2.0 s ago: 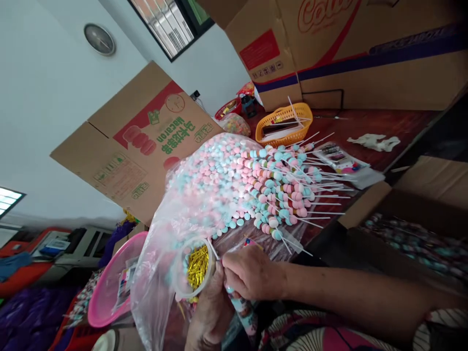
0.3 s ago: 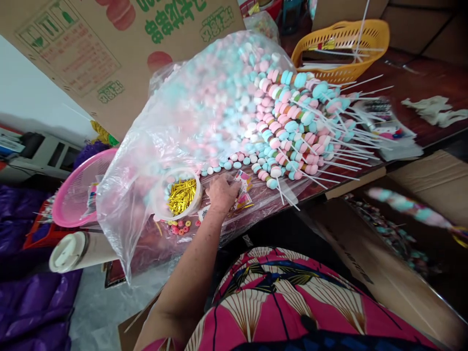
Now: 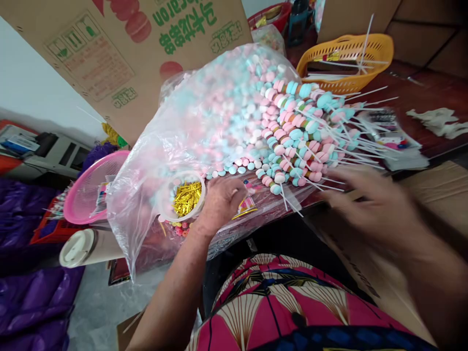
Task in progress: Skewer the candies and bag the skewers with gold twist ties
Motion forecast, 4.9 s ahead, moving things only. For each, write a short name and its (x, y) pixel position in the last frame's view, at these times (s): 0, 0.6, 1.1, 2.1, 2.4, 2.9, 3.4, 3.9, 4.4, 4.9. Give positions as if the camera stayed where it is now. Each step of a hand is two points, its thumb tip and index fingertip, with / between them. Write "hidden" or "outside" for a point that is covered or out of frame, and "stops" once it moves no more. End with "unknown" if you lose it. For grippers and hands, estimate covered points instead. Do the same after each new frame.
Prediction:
pastel candy skewer: hidden hidden hidden hidden (284, 117) (261, 137) (248, 182) (261, 181) (266, 183) (274, 181)
clear printed candy sleeve: (243, 195) (225, 207) (222, 205) (218, 204) (204, 196) (187, 200) (195, 207) (209, 203) (219, 202) (225, 202)
left hand: (243, 191)/(245, 193) (242, 227)/(240, 230) (234, 223)/(237, 232) (238, 215)/(244, 222) (205, 207)/(213, 201) (181, 216)/(191, 209) (185, 214)/(196, 227) (197, 210)/(202, 232) (206, 207)/(207, 230) (213, 207)/(209, 230)

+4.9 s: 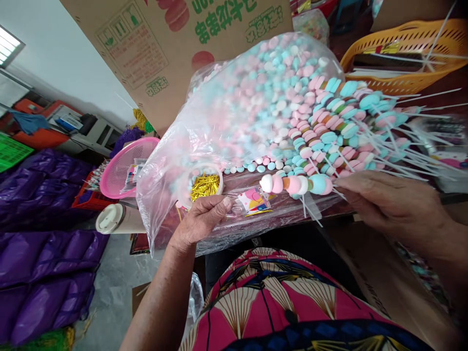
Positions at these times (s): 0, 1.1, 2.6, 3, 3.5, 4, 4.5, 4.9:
pastel candy skewer: (297, 184) (276, 201) (228, 190) (215, 195) (212, 194) (215, 199) (212, 195) (208, 188)
clear printed candy sleeve: (244, 199) (251, 197) (219, 178) (205, 186) (207, 189) (208, 196) (208, 193) (203, 184)
left hand: (231, 202)/(225, 223) (244, 194)/(232, 211) (231, 181)/(238, 183) (197, 157)/(201, 157) (192, 166)/(199, 168) (180, 169)/(190, 172) (186, 170)/(204, 172) (203, 175)/(220, 178)
right hand: (342, 195)/(326, 190) (318, 205)/(304, 206) (238, 205)/(248, 219) (237, 224)/(249, 239) (237, 219)/(239, 232) (251, 217)/(251, 224) (240, 216)/(247, 231) (232, 208)/(237, 221)

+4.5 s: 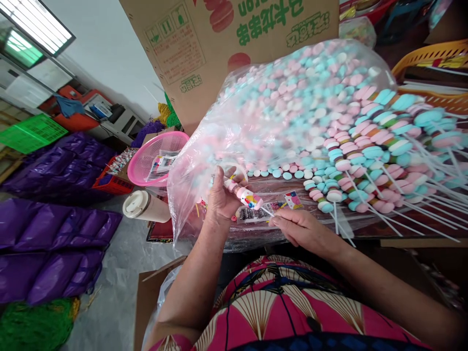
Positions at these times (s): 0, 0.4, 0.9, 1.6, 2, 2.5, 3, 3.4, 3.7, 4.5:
pastel candy skewer: (243, 194) (241, 186) (246, 187) (248, 172) (248, 189) (248, 215) (234, 237) (219, 229) (209, 223) (204, 253)
clear printed candy sleeve: (238, 191) (236, 182) (241, 183) (246, 168) (247, 188) (247, 219) (233, 240) (219, 229) (210, 222) (204, 255)
left hand: (219, 165)/(236, 170) (239, 172)/(253, 178) (238, 171)/(252, 182) (267, 190)/(275, 202) (276, 218)/(278, 208) (253, 205)/(256, 212) (247, 220)/(244, 228) (239, 239)/(241, 239) (213, 230)/(219, 232) (213, 231)/(218, 235)
right hand: (271, 220)/(276, 236) (264, 210)/(267, 224) (260, 205)/(265, 221) (273, 194)/(272, 192) (273, 212)/(271, 217) (270, 204)/(274, 204) (244, 202)/(237, 202) (248, 239)/(255, 250) (220, 193)/(226, 199) (212, 235)/(216, 236)

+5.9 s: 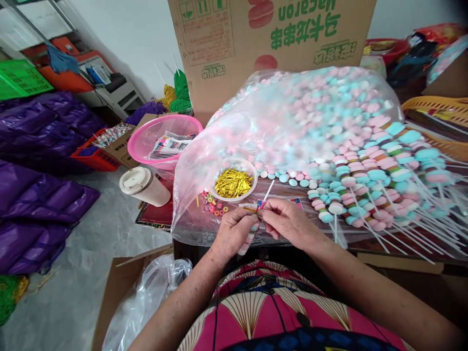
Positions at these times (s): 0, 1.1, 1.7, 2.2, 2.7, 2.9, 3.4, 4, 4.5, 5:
pastel candy skewer: (252, 229) (304, 177) (296, 172) (336, 207) hidden hidden hidden hidden hidden hidden
clear printed candy sleeve: (250, 232) (303, 176) (297, 169) (335, 204) hidden hidden hidden hidden hidden hidden
clear printed candy sleeve: (272, 211) (272, 211) (272, 211) (272, 211) (281, 201) (295, 198) (297, 202) (291, 201) (313, 203) (312, 200)
left hand: (256, 216)/(258, 226) (270, 191)/(267, 189) (296, 194)/(300, 194) (339, 246)/(328, 245) (288, 195)/(283, 197) (294, 191)/(296, 191) (294, 207)/(292, 215) (306, 219)/(302, 224) (320, 208)/(310, 219) (312, 206)/(303, 212)
right hand: (258, 213)/(263, 222) (294, 199)/(295, 210) (280, 202)/(292, 216) (328, 217)/(327, 209) (457, 260)/(444, 248) (331, 197)/(337, 178) (310, 210)/(306, 200) (310, 213)/(315, 220) (331, 207)/(336, 216) (339, 181)/(350, 206)

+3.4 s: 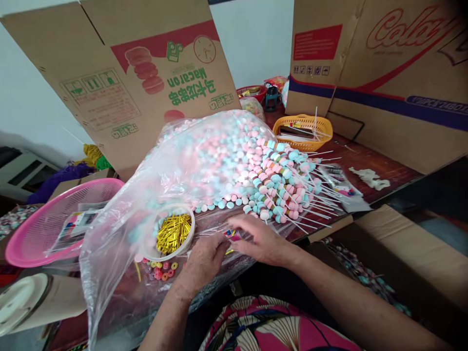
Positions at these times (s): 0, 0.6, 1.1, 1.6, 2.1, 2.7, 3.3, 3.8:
clear printed candy sleeve: (228, 235) (224, 236) (239, 230) (237, 228) (210, 208) (215, 220) (196, 224) (202, 230)
pastel candy skewer: hidden hidden hidden hidden (277, 150) (208, 188) (244, 181) (244, 213)
left hand: (227, 241)/(231, 248) (237, 250)/(239, 254) (240, 236)/(241, 247) (236, 235)/(234, 243) (198, 234)/(205, 226) (203, 240)/(212, 237) (184, 248)/(192, 249) (183, 246)/(192, 250)
right hand: (234, 241)/(230, 232) (239, 242)/(244, 247) (247, 231)/(255, 236) (245, 206)/(261, 222) (279, 150)/(291, 155) (223, 217)/(228, 218) (254, 207)/(263, 214) (274, 210)/(261, 211)

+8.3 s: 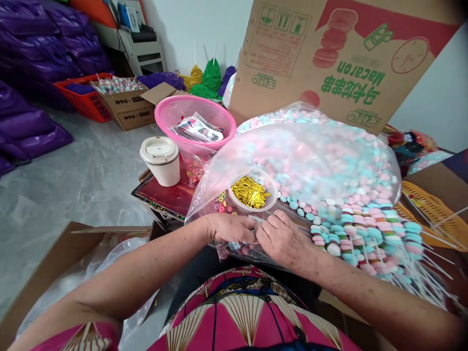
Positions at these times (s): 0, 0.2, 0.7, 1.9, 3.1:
clear printed candy sleeve: (241, 244) (234, 236) (218, 218) (284, 236) (288, 242)
pastel candy skewer: (241, 244) (235, 235) (219, 215) (285, 233) (289, 239)
left hand: (258, 246)/(258, 251) (248, 233)/(249, 232) (225, 219)/(225, 221) (294, 217)/(290, 221) (303, 220)/(285, 214)
right hand: (261, 235)/(257, 233) (256, 243)/(257, 252) (252, 186)/(249, 189) (304, 223)/(292, 220) (305, 225)/(292, 230)

